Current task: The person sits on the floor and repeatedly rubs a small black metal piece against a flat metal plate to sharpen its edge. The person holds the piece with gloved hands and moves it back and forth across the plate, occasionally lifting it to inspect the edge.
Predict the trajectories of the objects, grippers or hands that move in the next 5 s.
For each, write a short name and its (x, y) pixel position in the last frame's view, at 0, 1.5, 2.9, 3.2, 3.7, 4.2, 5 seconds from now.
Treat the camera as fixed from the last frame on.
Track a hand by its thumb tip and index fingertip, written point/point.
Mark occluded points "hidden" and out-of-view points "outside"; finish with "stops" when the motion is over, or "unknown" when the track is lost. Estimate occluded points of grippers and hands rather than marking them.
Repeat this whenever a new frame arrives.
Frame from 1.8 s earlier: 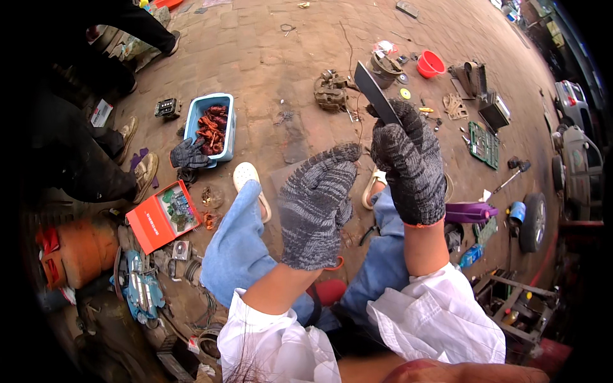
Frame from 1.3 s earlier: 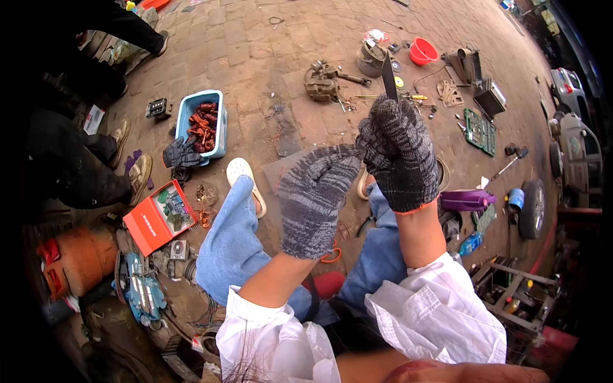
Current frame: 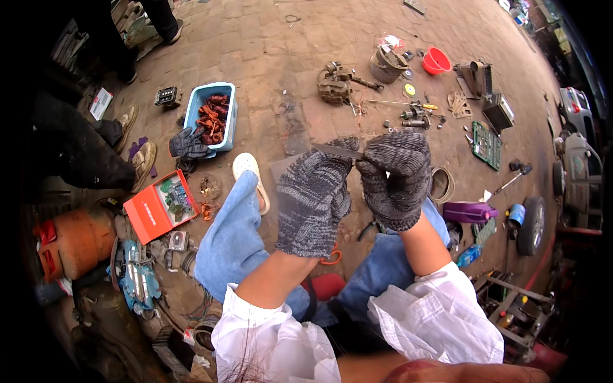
black metal blade: (339, 151) (349, 146) (502, 97) (512, 93) (513, 93) (449, 108) (402, 130)
long thin copper wire: hidden hidden (451, 120) (462, 127) (467, 126) (392, 130) (286, 141)
left hand: (339, 186)/(348, 160) (359, 193)/(364, 163) (371, 185)/(377, 181) (376, 188)/(379, 184) (370, 181)/(374, 179) (336, 157)/(347, 139) (313, 147)/(321, 129)
right hand: (367, 156)/(370, 146) (370, 158)/(368, 142) (491, 107)/(482, 102) (504, 115)/(499, 108) (502, 115)/(493, 101) (449, 117)/(435, 106) (408, 143)/(392, 129)

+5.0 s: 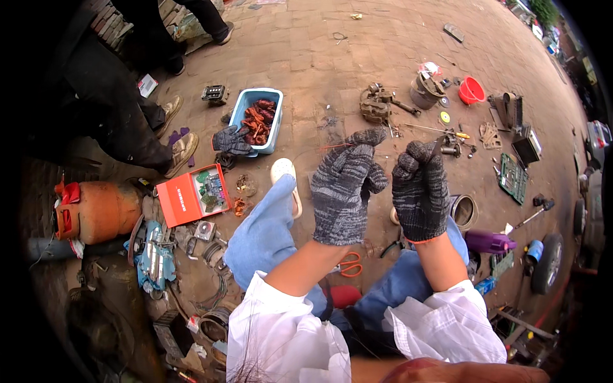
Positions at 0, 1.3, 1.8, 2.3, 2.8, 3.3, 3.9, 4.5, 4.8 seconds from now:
black metal blade: (436, 147) (377, 179) (372, 173) (403, 150) (384, 160) (382, 162) (376, 168) (406, 172) (399, 169)
long thin copper wire: (340, 146) (382, 135) (369, 132) (387, 130) (391, 132) (381, 134) (374, 139) (381, 148) (384, 153)
left hand: (362, 153)/(370, 140) (388, 203)/(384, 189) (380, 198)/(380, 188) (376, 171)/(374, 164) (375, 194)/(385, 177) (380, 204)/(388, 192) (383, 198)/(388, 190) (382, 213)/(390, 200) (380, 214)/(391, 197)
right hand: (440, 159)/(427, 146) (399, 193)/(401, 187) (396, 189)/(394, 179) (408, 167)/(411, 156) (401, 170)/(400, 165) (398, 170)/(398, 167) (393, 177)/(393, 175) (401, 192)/(403, 164) (404, 184)/(405, 159)

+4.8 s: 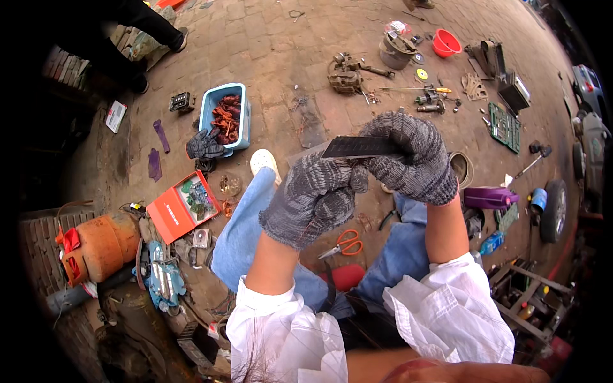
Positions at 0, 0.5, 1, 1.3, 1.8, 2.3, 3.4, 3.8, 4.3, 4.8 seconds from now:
black metal blade: (361, 147) (364, 117) (359, 115) (356, 116) (341, 134) (347, 111) (369, 119) (369, 132) (416, 72) (398, 65)
long thin copper wire: (341, 132) (349, 139) (346, 143) (343, 140) hidden hidden (357, 142) (358, 149) hidden hidden
left hand: (349, 201)/(357, 181) (345, 180)/(350, 156) (337, 169)/(342, 150) (333, 168)/(343, 151) (334, 158)/(327, 149) (342, 157)/(333, 144) (343, 160)/(340, 146) (345, 163)/(341, 154) (314, 144)/(309, 134) (305, 136)/(303, 130)
right hand: (371, 163)/(367, 134) (362, 146)/(362, 133) (353, 146)/(354, 134) (350, 145)/(351, 139) (351, 153)/(358, 127) (352, 147)/(352, 136) (368, 146)/(370, 118) (367, 154)/(371, 123) (413, 103)/(408, 95) (378, 90)/(358, 91)

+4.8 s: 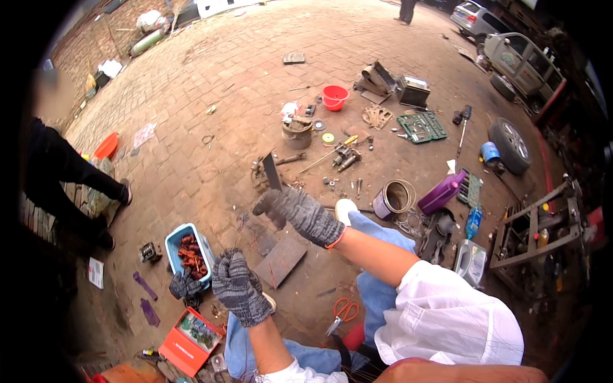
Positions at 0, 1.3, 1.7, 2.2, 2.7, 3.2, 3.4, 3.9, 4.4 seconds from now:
black metal blade: (272, 172) (332, 158) (328, 152) (282, 202) (304, 172) (302, 215) (292, 241) (294, 230) (306, 258)
long thin copper wire: hidden (300, 218) (302, 204) (287, 243) (291, 221) hidden hidden hidden hidden
left hand: (239, 257)/(236, 253) (296, 251)/(296, 252) (262, 249)/(262, 251) (267, 246)/(271, 244) (299, 254)/(300, 249) (316, 281)/(318, 284) (317, 291)/(318, 292) (311, 284)/(313, 284) (304, 294)/(309, 292)
right hand: (267, 201)/(257, 207) (308, 168)/(306, 172) (304, 169)/(299, 174) (266, 225)/(260, 220) (282, 193)/(279, 189) (297, 231)/(302, 231) (292, 248)/(297, 245) (293, 236)/(297, 235) (304, 261)/(304, 264)

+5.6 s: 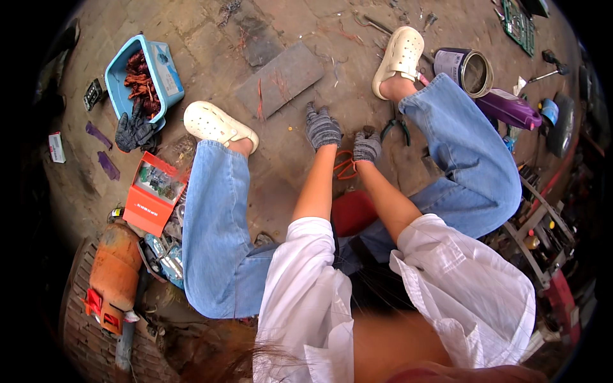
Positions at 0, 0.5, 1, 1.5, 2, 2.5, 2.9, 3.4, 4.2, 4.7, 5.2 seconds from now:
black metal blade: (369, 133) (364, 110) (398, 87) (513, 248) (478, 237) (472, 243) (442, 233) (424, 212) (408, 190) (414, 200) (315, 251)
short red wire piece: hidden hidden hidden (417, 283) (383, 255) (368, 255) (345, 237) (345, 235) (341, 228) (322, 246) (295, 227)
left hand: (332, 118)/(321, 108) (324, 105)/(317, 102) (366, 119)/(353, 99) (411, 294)/(400, 302) (357, 252)/(361, 268) (368, 269)/(343, 265) (339, 250)/(325, 240) (331, 256)/(331, 237) (337, 249)/(335, 257) (325, 256)/(309, 266) (307, 252)/(286, 248)
right hand: (361, 131)/(368, 130) (355, 115)/(361, 115) (380, 109)/(377, 103) (420, 284)/(421, 257) (411, 257)/(398, 226) (391, 246)/(390, 224) (383, 246)/(353, 225) (373, 234)/(352, 213) (357, 236)/(342, 212) (368, 235)/(354, 202) (343, 252)/(339, 242)

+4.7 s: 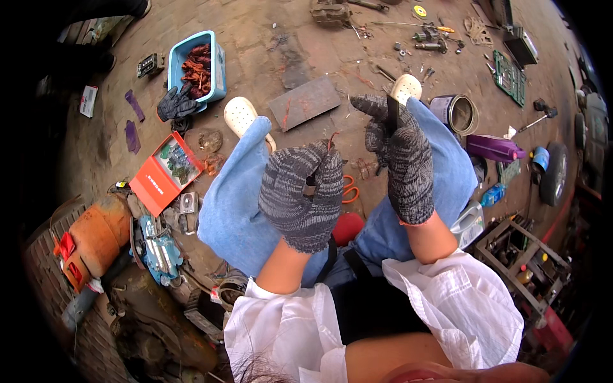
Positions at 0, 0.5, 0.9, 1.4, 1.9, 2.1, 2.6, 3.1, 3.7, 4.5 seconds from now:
black metal blade: (392, 113) (325, 152) (342, 122) (342, 119) (334, 119) (332, 119) (340, 127) (326, 118) (314, 124) (317, 124)
short red wire piece: (331, 140) (314, 131) (323, 132) (327, 131) (325, 130) (325, 135) (326, 143) (313, 132) (304, 136) (306, 135)
left hand: (331, 159)/(319, 152) (317, 159)/(302, 152) (323, 152)/(312, 149) (329, 152)/(321, 148) (327, 151)/(321, 147) (323, 155)/(314, 147) (314, 158)/(313, 149) (308, 149)/(301, 142) (297, 156)/(289, 149) (299, 156)/(292, 146)
right hand: (363, 134)/(355, 121) (344, 158)/(343, 141) (353, 146)/(348, 121) (352, 143)/(347, 113) (348, 145)/(338, 113) (348, 141)/(335, 114) (357, 142)/(341, 122) (341, 134)/(328, 112) (334, 141)/(320, 117) (329, 143)/(317, 126)

